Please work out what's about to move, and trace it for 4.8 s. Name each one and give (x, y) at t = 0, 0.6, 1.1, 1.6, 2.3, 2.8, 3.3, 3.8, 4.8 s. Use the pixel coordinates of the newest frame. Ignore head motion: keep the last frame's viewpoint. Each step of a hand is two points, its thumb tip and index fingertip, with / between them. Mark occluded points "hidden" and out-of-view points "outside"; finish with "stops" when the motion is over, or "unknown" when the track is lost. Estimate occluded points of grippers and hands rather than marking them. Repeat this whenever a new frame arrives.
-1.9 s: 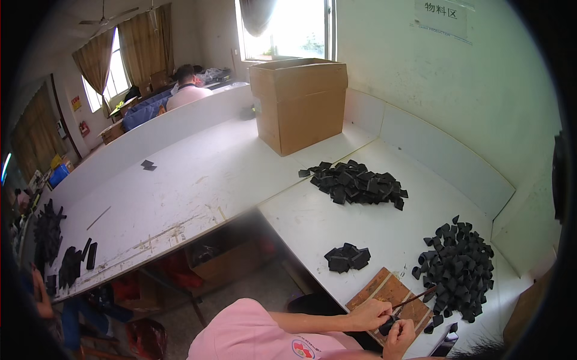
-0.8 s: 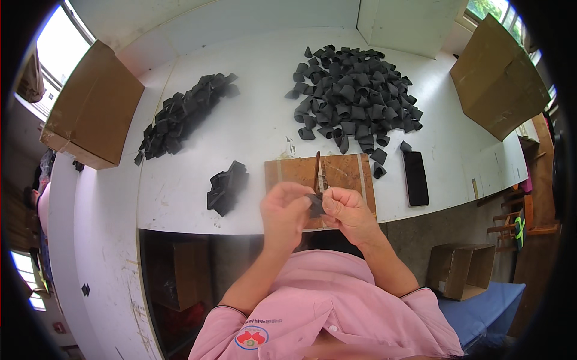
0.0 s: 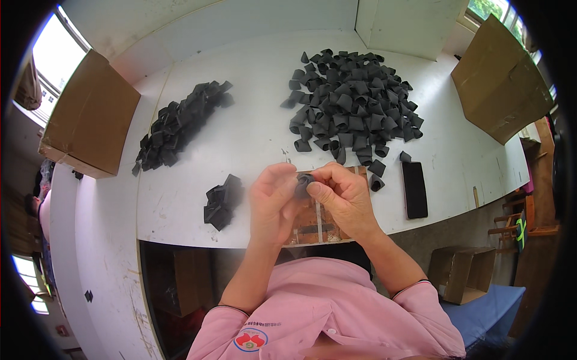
black fabric sleeve: (303, 185) (303, 194) (316, 186) (297, 189) (307, 180) (315, 202) (313, 216) (316, 225) (309, 236)
left hand: (290, 179)/(290, 166) (287, 191)/(291, 176) (307, 192)/(307, 175) (276, 189)/(281, 184) (304, 186)/(304, 174) (308, 215)/(306, 209) (294, 219)/(294, 221) (302, 234)/(297, 230) (300, 223)/(301, 227)
right hand: (310, 183)/(312, 185) (308, 184)/(311, 194) (307, 200)/(319, 178) (306, 199)/(313, 192) (309, 188)/(313, 185) (330, 205)/(318, 220) (320, 225)/(325, 221) (319, 218)/(315, 219) (315, 234)/(316, 232)

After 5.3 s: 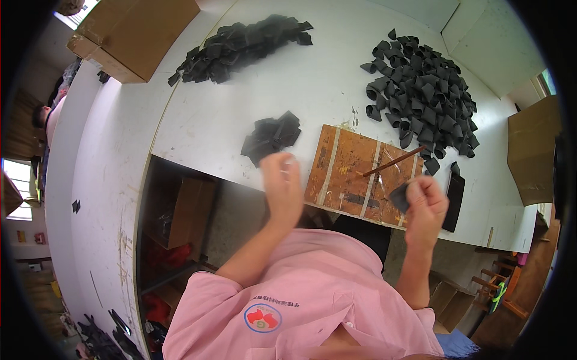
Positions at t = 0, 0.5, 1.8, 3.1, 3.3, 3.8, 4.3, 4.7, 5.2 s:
black fabric sleeve: hidden (280, 153) (356, 181) (389, 151) (398, 153) (393, 148) (399, 148) hidden hidden
left hand: (296, 166)/(288, 162) (267, 155)/(267, 152) (348, 184)/(345, 178) (379, 142)/(383, 127) (394, 147)/(401, 128) (376, 137)/(381, 136) (397, 150)/(402, 144) (262, 136)/(249, 131) (272, 122)/(266, 121)
right hand: (420, 179)/(415, 178) (344, 200)/(349, 196) (360, 187)/(363, 183) (397, 140)/(392, 158) (405, 149)/(406, 151) (401, 161)/(408, 160) (410, 157)/(413, 156) (418, 171)/(406, 173) (349, 195)/(348, 198)

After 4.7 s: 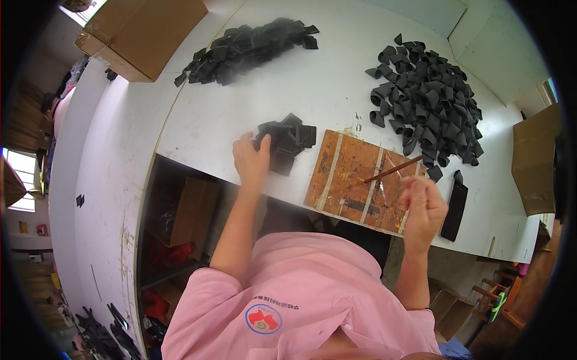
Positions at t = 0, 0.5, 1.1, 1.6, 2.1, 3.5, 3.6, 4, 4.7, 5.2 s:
black fabric sleeve: hidden (285, 133) (343, 181) (358, 199) (363, 193) (406, 166) (403, 159) (403, 159) (391, 151) (395, 160)
left hand: (266, 139)/(253, 133) (277, 125)/(270, 124) (339, 155)/(341, 154) (345, 190)/(349, 191) (357, 194)/(357, 192) (402, 156)/(405, 149) (400, 145)/(400, 147) (390, 146)/(391, 143) (391, 147)/(391, 138) (392, 160)/(389, 157)
right hand: (419, 180)/(407, 181) (350, 202)/(349, 204) (347, 183)/(350, 180) (369, 190)/(357, 189) (361, 201)/(368, 193) (394, 177)/(418, 160) (392, 173)/(418, 157) (403, 172)/(411, 159) (401, 172)/(410, 161) (400, 169)/(408, 168)

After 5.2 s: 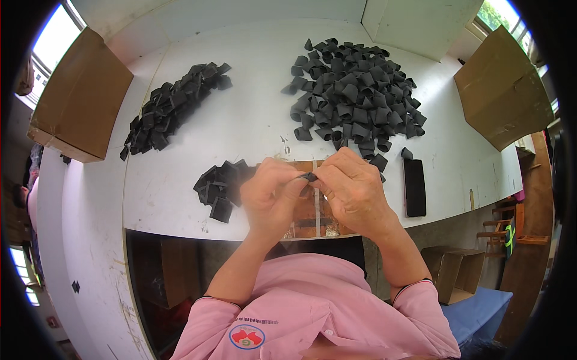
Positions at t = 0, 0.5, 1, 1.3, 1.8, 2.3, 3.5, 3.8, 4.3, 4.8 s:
black fabric sleeve: (308, 177) (325, 171) hidden hidden hidden hidden hidden hidden hidden hidden
black fabric sleeve: hidden hidden (246, 177) (276, 194) (312, 230) (303, 208) (311, 212) (314, 199) (311, 180) (298, 169)
left hand: (305, 179)/(302, 178) (321, 173)/(315, 169) (241, 179)/(236, 176) (262, 193)/(258, 192) (295, 219)/(297, 215) (301, 215)/(299, 215) (303, 213)/(301, 202) (296, 189)/(298, 176) (301, 175)/(297, 151) (271, 162)/(282, 164)
right hand: (318, 183)/(323, 180) (323, 181)/(325, 173) (341, 174)/(339, 170) (291, 217)/(297, 206) (313, 214)/(309, 215) (305, 220)/(311, 212) (323, 207)/(322, 208) (327, 191)/(326, 206) (322, 172)/(322, 169) (313, 182)/(321, 170)

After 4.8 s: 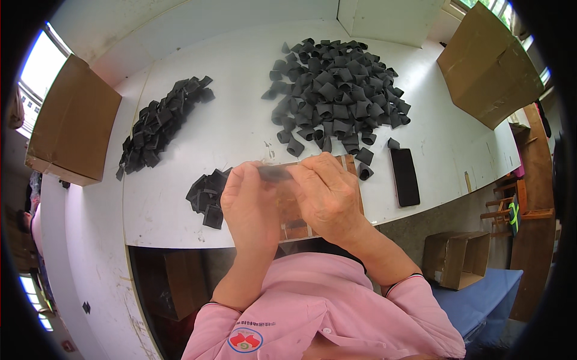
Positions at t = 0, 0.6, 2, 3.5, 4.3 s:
black fabric sleeve: hidden hidden (290, 211) (291, 212) (300, 182)
left hand: (248, 169)/(258, 170) (276, 179)/(275, 176) (269, 226)/(264, 211) (282, 208)/(278, 196) (283, 179)/(281, 164)
right hand: (292, 184)/(297, 172) (295, 184)/(300, 175) (291, 206)/(285, 197) (299, 201)/(301, 214) (295, 187)/(301, 166)

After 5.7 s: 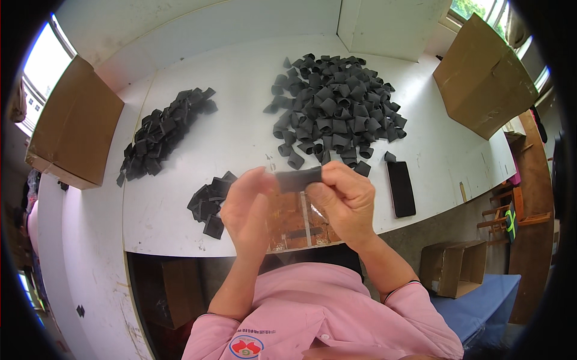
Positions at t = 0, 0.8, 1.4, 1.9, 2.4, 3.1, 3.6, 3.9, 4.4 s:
black fabric sleeve: (298, 179) (289, 219) (296, 224) (311, 213) hidden hidden hidden hidden hidden
large heap of open black fabric sleeves: (335, 106) (335, 106) (335, 106) (335, 106) (336, 101) (317, 79) (326, 85) stops
left hand: (272, 201)/(264, 173) (287, 229)/(285, 230) (284, 219)/(286, 213) (288, 218)/(290, 219) (269, 222)/(269, 219) (272, 224)/(271, 220) (270, 224)/(270, 221) (270, 219)/(270, 217) (222, 187)/(211, 182)
right hand: (309, 189)/(310, 186) (296, 233)/(303, 222) (305, 219)/(306, 212) (317, 204)/(319, 205) (326, 158)/(360, 132) (278, 163)/(268, 147) (342, 116)/(341, 118) (335, 297)/(324, 291) (248, 327)/(243, 318)

